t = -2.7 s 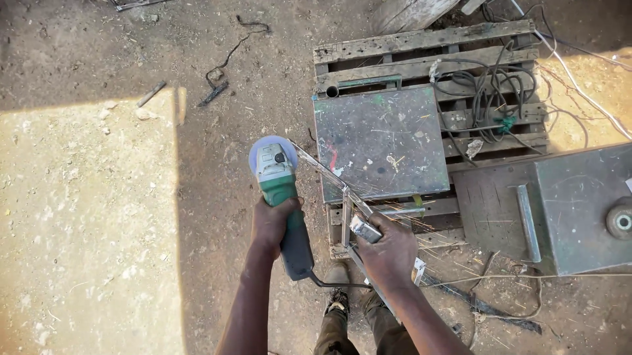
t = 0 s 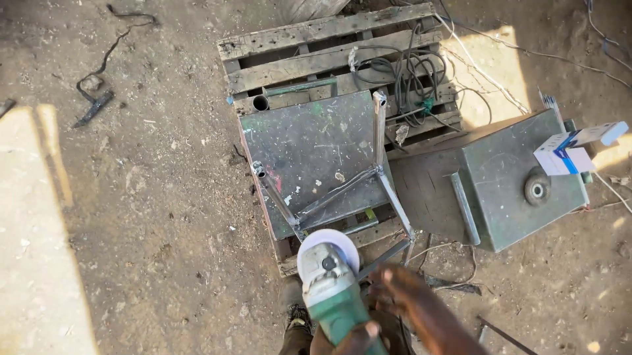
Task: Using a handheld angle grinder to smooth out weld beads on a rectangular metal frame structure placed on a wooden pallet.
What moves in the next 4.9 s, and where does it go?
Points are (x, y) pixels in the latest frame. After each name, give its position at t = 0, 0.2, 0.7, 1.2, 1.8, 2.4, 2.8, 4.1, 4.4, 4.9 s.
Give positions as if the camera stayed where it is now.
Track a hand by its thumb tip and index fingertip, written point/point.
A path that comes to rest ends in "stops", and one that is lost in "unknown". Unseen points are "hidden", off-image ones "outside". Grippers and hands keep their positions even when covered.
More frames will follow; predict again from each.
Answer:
green angle grinder: (338, 301) (369, 259) (454, 146) (449, 122) (440, 122) (442, 115) (443, 114) (417, 138) (406, 144) (388, 151)
left hand: (385, 307)/(368, 297) (403, 267)/(384, 263) (473, 121)/(453, 130) (462, 94)/(437, 119) (440, 96)/(448, 115) (450, 92)/(449, 113) (466, 93)/(436, 113) (434, 126)/(417, 140) (441, 135)/(412, 141) (425, 162)/(390, 151)
right hand: (394, 262)/(383, 257) (414, 274)/(389, 275) (474, 168)/(451, 173) (468, 137)/(444, 153) (454, 134)/(430, 147) (460, 130)/(430, 142) (462, 136)/(437, 159) (442, 165)/(411, 163) (424, 181)/(400, 171) (405, 186)/(390, 187)

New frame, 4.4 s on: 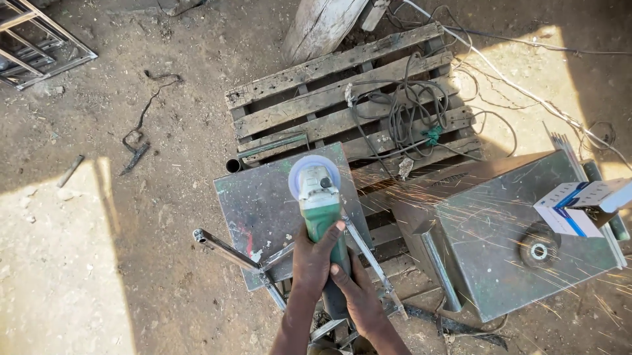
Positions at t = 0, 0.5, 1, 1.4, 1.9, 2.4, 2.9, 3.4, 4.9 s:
green angle grinder: (323, 225) (329, 219) (326, 220) (323, 223) (322, 217) (317, 213) (323, 208) (329, 200) (183, 300)
left hand: (342, 224)/(333, 219) (352, 238)/(328, 220) (345, 241)/(323, 219) (340, 244)/(320, 221) (339, 237)/(318, 216) (333, 233)/(317, 211) (339, 228)/(322, 214) (353, 209)/(326, 214) (159, 309)/(194, 313)
right hand: (333, 267)/(332, 244) (342, 256)/(345, 246) (337, 256)/(341, 249) (333, 256)/(337, 246) (328, 253)/(331, 240) (321, 251)/(319, 234) (332, 248)/(332, 238) (352, 218)/(331, 230) (199, 346)/(237, 319)

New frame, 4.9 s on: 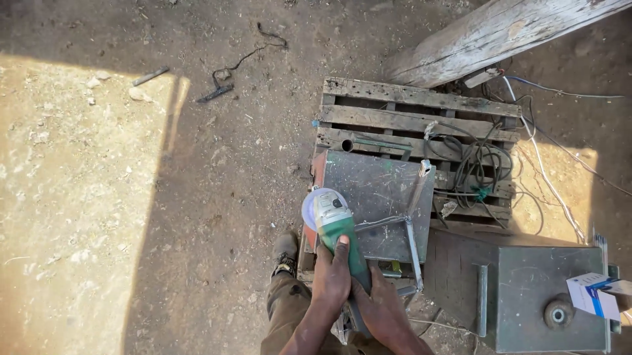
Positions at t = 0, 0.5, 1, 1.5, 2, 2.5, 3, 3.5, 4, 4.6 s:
green angle grinder: (338, 237) (337, 226) (351, 273) (399, 319) (420, 322) (415, 316) (427, 300) (445, 259) (359, 242) (366, 234)
black grinder power cord: hidden hidden hidden (465, 350) outside outside outside outside (412, 324) hidden
left hand: (342, 235)/(340, 250) (341, 221)/(337, 236) (356, 268)/(351, 287) (421, 330)/(413, 334) (435, 340)/(413, 331) (431, 346)/(404, 311) (436, 326)/(423, 295) (458, 274)/(441, 260) (382, 245)/(360, 238) (384, 228)/(367, 236)
right hand: (349, 276)/(361, 269) (350, 263)/(357, 267) (364, 306)/(375, 312) outside outside outside outside outside (404, 287)/(391, 275) (380, 250)/(358, 259)

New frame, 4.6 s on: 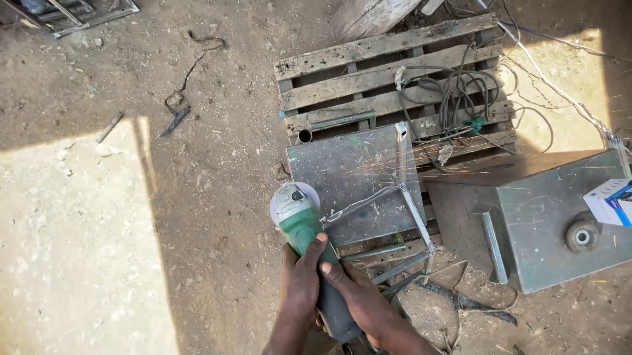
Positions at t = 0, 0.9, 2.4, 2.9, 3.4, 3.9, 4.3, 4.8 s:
left hand: (322, 235)/(314, 244) (313, 233)/(305, 238) (305, 234)/(300, 240) (308, 229)/(303, 233) (313, 236)/(312, 231) (318, 251)/(312, 240) (327, 252)/(312, 239) (336, 250)/(316, 238)
right hand: (325, 259)/(314, 270) (316, 258)/(303, 270) (307, 259)/(298, 270) (311, 254)/(303, 264) (316, 264)/(315, 262) (325, 277)/(323, 265) (331, 273)/(334, 254) (338, 273)/(338, 263)

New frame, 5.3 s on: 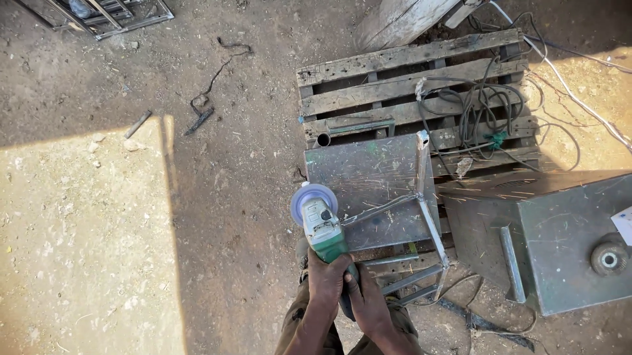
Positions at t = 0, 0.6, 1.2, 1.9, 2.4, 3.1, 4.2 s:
right hand: (349, 274)/(346, 269) (344, 270)/(338, 263) (340, 267)/(346, 268) (349, 276)/(343, 276) (338, 274)/(332, 258) (337, 268)/(336, 254) (345, 269)/(340, 256)

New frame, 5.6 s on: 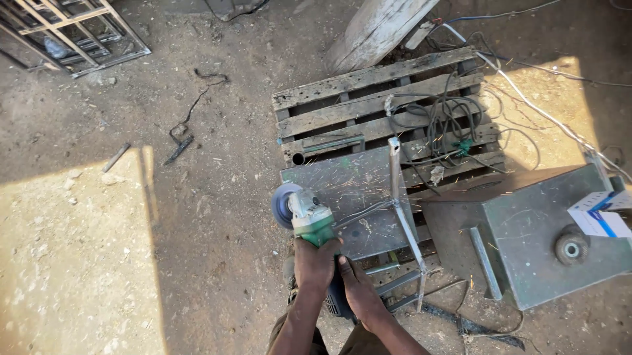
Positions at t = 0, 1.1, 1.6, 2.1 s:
green angle grinder: (316, 232) (395, 311) (347, 308) (298, 347)
left hand: (341, 242)/(316, 238) (408, 305)/(399, 305) (369, 324)/(358, 323) (316, 345)/outside
right hand: (341, 257)/(331, 253) (406, 339)/(415, 319) outside/(361, 345) outside

